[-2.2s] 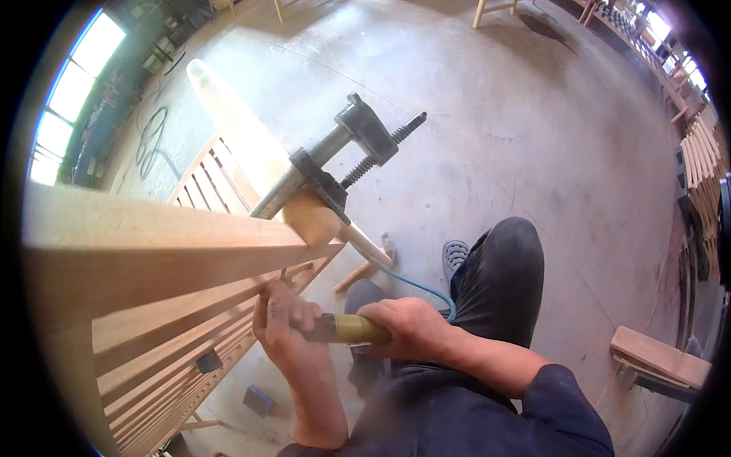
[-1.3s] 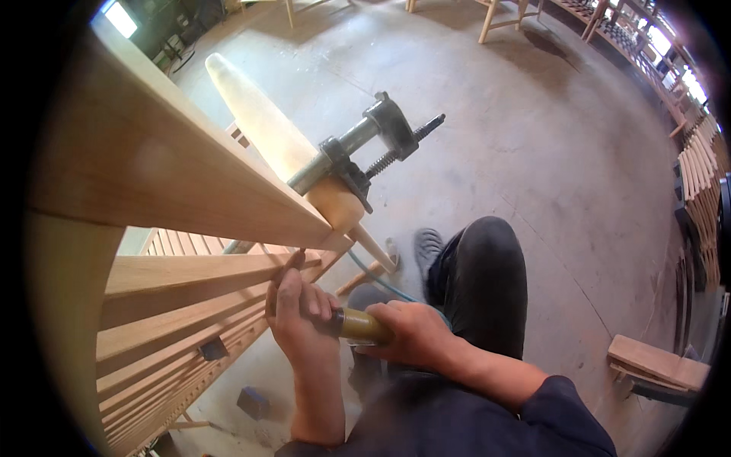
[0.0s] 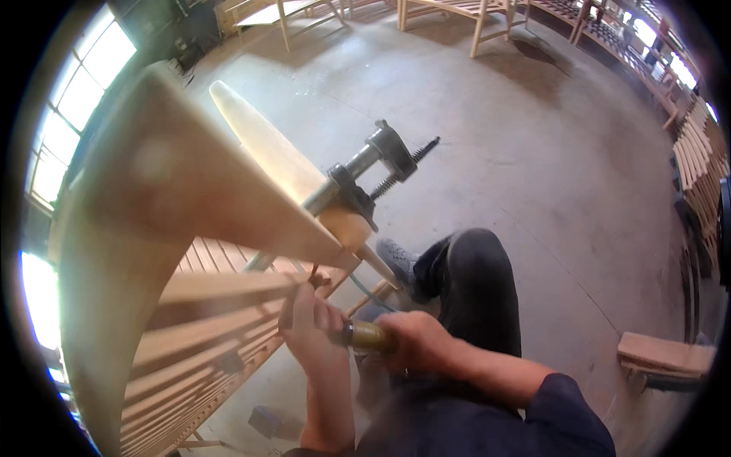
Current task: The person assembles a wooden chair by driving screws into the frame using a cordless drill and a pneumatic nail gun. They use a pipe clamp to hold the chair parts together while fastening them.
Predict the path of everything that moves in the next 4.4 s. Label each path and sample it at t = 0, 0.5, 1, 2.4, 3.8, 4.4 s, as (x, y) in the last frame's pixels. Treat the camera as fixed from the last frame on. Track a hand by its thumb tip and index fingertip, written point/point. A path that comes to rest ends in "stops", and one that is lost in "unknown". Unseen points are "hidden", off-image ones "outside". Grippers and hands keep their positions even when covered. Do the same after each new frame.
yellow pneumatic angle driver: (361, 334) (346, 346) (371, 371) hidden (418, 346) (418, 346)
metal pipe clamp: (340, 181) (340, 166) (321, 174) (311, 195) (261, 165) (438, 108)
long twist drill bit: (314, 271) (302, 303) (331, 384) hidden hidden hidden
left hand: (303, 292)/(314, 284) (298, 330)/(304, 321) (338, 391)/(342, 387) (244, 332)/(246, 308) (266, 266)/(227, 251) (144, 436)/(118, 423)
right hand: (375, 362)/(381, 334) (403, 114)/(415, 163) (384, 144)/(401, 146) (445, 136)/(439, 155) (301, 140)/(311, 123) (481, 171)/(495, 174)

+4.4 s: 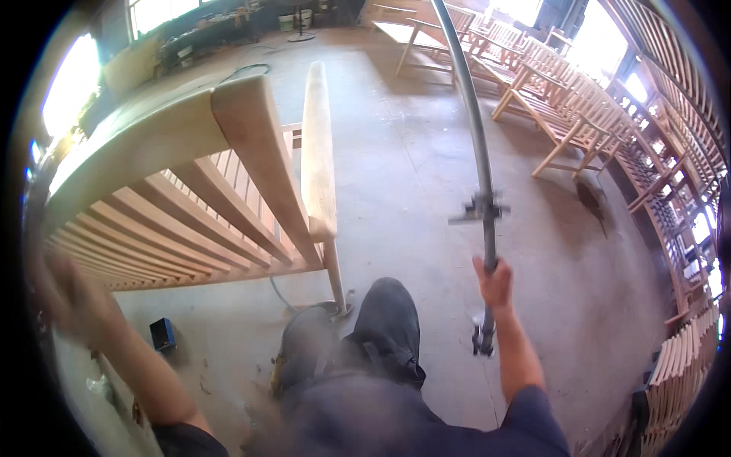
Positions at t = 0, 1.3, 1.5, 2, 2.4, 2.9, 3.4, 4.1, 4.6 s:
metal pipe clamp: (484, 200) (443, 277) stops
short dark screwdriver bit: hidden hidden (275, 367) (275, 367) (277, 365) (287, 380) stops
left hand: (92, 233)/(81, 210) (181, 220)/(174, 215) (215, 329)/(213, 331) (292, 378)/(287, 379) (296, 382)/(289, 380) stops
right hand: (482, 271)/(492, 281) (364, 298)/(366, 300) (306, 362)/(316, 359) (299, 347)/(310, 346) (283, 369)/(287, 362) (294, 377)/(294, 375) (296, 377)/(295, 374) (291, 376)/(292, 375) (299, 372)/(295, 366)

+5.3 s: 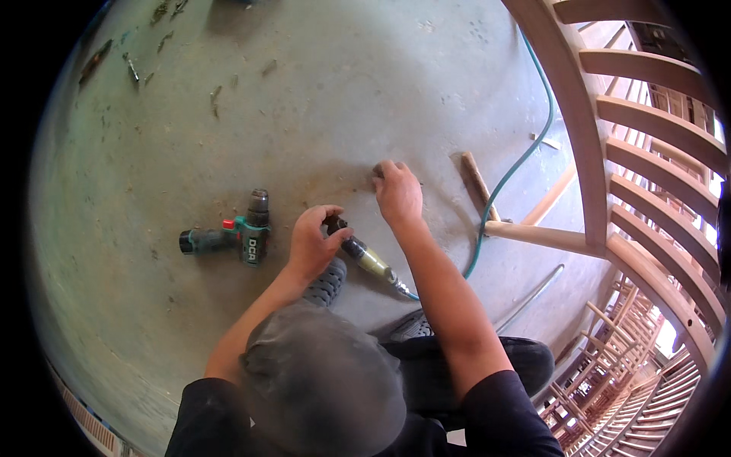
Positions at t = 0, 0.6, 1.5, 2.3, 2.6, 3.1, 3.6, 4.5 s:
yellow pneumatic angle driver: (364, 255) (365, 261) (347, 257) (361, 264) (365, 262) (364, 258) stops
wooden-handled claw hammer: (480, 186) hidden hidden (477, 167) (501, 158) (381, 238) (398, 235) (384, 235)
short dark screwdriver bit: (345, 220) (345, 229) (337, 235) (332, 238) (337, 230) (334, 219) stops
left hand: (347, 230)/(341, 215) (342, 238)/(340, 226) (339, 243)/(338, 234) (335, 242)/(334, 236) (337, 236)/(337, 229) (333, 228)/(332, 222) (336, 234)/(332, 224) (336, 235)/(327, 216)
right hand: (379, 180)/(381, 166) (357, 230)/(352, 227) (351, 243)/(351, 240) (487, 157)/(483, 171) (486, 161)/(488, 161) (418, 292)/(421, 264) (423, 297)/(429, 264) (413, 290)/(415, 267)

